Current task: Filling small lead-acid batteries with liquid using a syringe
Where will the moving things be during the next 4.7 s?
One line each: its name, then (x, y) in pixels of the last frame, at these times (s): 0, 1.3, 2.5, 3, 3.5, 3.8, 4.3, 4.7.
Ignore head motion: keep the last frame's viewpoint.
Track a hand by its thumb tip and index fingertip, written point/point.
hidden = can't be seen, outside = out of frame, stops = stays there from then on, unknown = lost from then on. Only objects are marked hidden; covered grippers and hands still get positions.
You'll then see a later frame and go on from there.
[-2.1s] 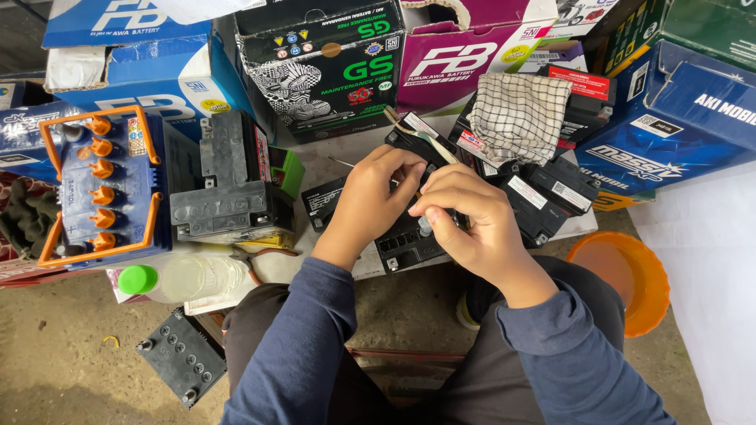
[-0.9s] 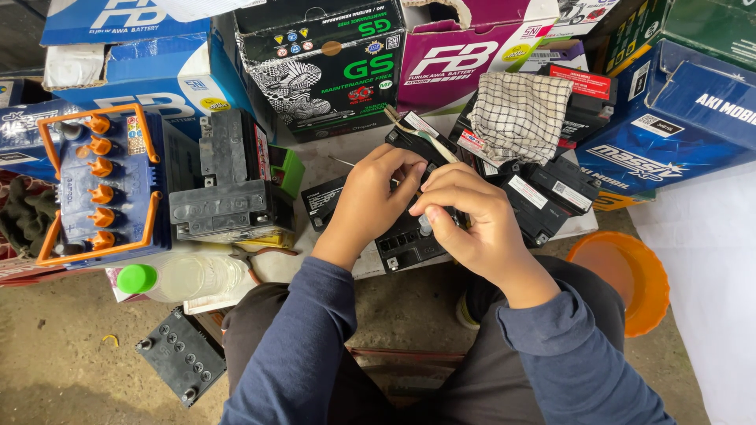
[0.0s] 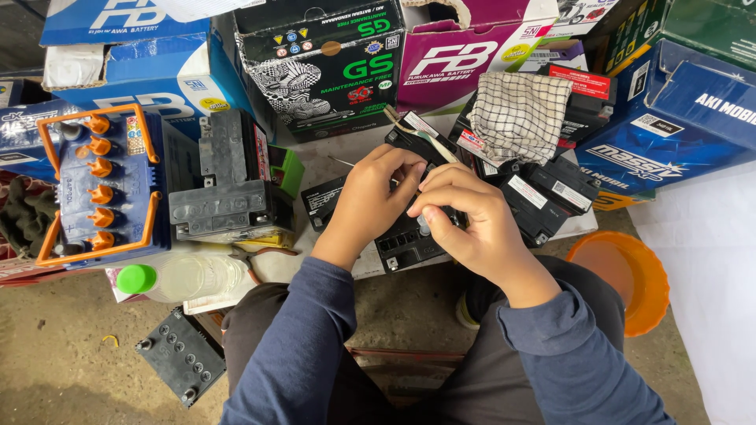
clear plastic syringe: (423, 222) (421, 222) (420, 222) (420, 222) (433, 222) (443, 217) (445, 214) (484, 184)
left hand: (419, 168)/(421, 166) (420, 169)/(421, 166) (421, 170)/(422, 166) (419, 169)/(420, 166) (418, 170)/(420, 166) (417, 170)/(420, 166) (416, 170)/(419, 167) (399, 168)/(402, 162)
right hand: (423, 208)/(413, 213) (421, 208)/(411, 213) (421, 209)/(410, 213) (420, 212)/(409, 217) (417, 230)/(406, 220) (424, 223)/(416, 218) (428, 217)/(420, 204) (471, 182)/(481, 134)

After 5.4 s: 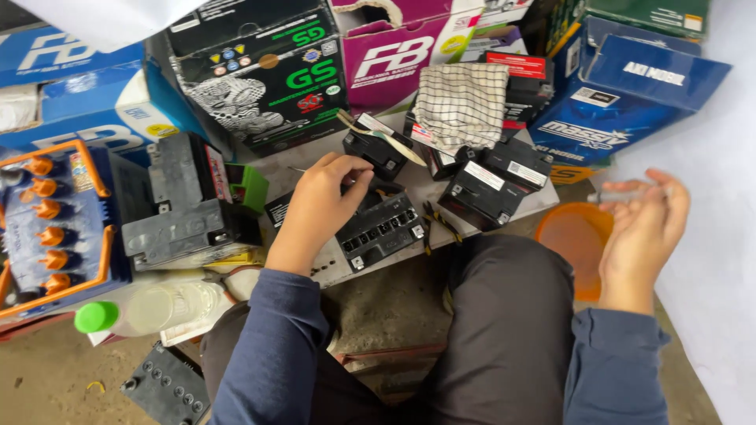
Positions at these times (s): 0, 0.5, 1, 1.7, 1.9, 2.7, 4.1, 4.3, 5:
clear plastic syringe: (619, 196) (609, 266) (588, 267) (575, 273) (574, 274) (573, 273) (583, 275) stops
left hand: (366, 176)/(371, 171) (368, 180)/(371, 174) (368, 179)/(371, 175) (367, 180)/(371, 175) (375, 174)/(382, 168) (534, 276)/(544, 276) (564, 281)/(560, 273) (569, 282)/(564, 273) (574, 280)/(566, 272)
right hand: (656, 189)/(648, 178) (605, 262)/(609, 249) (589, 262)/(592, 257) (580, 280)/(582, 273) (580, 281)/(582, 273) (576, 282)/(578, 275) (583, 287)/(581, 280) (587, 287)/(582, 281) (589, 296)/(581, 283)

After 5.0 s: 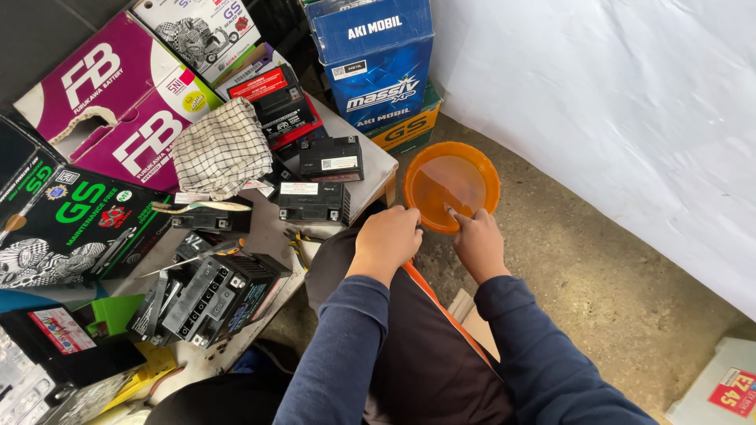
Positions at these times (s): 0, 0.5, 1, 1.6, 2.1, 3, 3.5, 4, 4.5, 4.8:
clear plastic syringe: (451, 213) (454, 213) (452, 212) (454, 213) (454, 215) (455, 215) (467, 202) (458, 177) (440, 204) (437, 199)
left hand: (417, 232)/(416, 226) (417, 232)/(415, 225) (417, 231)/(415, 224) (417, 233)/(415, 225) (417, 233)/(415, 225) (417, 230)/(416, 224) (415, 230)/(414, 225) (408, 226)/(402, 221) (399, 227)/(395, 223) (396, 232)/(393, 225)
right hand: (465, 226)/(456, 218) (466, 231)/(455, 217) (465, 234)/(455, 218) (466, 237)/(456, 218) (467, 236)/(456, 218) (470, 233)/(459, 216) (475, 202)/(472, 194) (470, 171)/(466, 157) (447, 197)/(440, 180) (447, 191)/(442, 172)

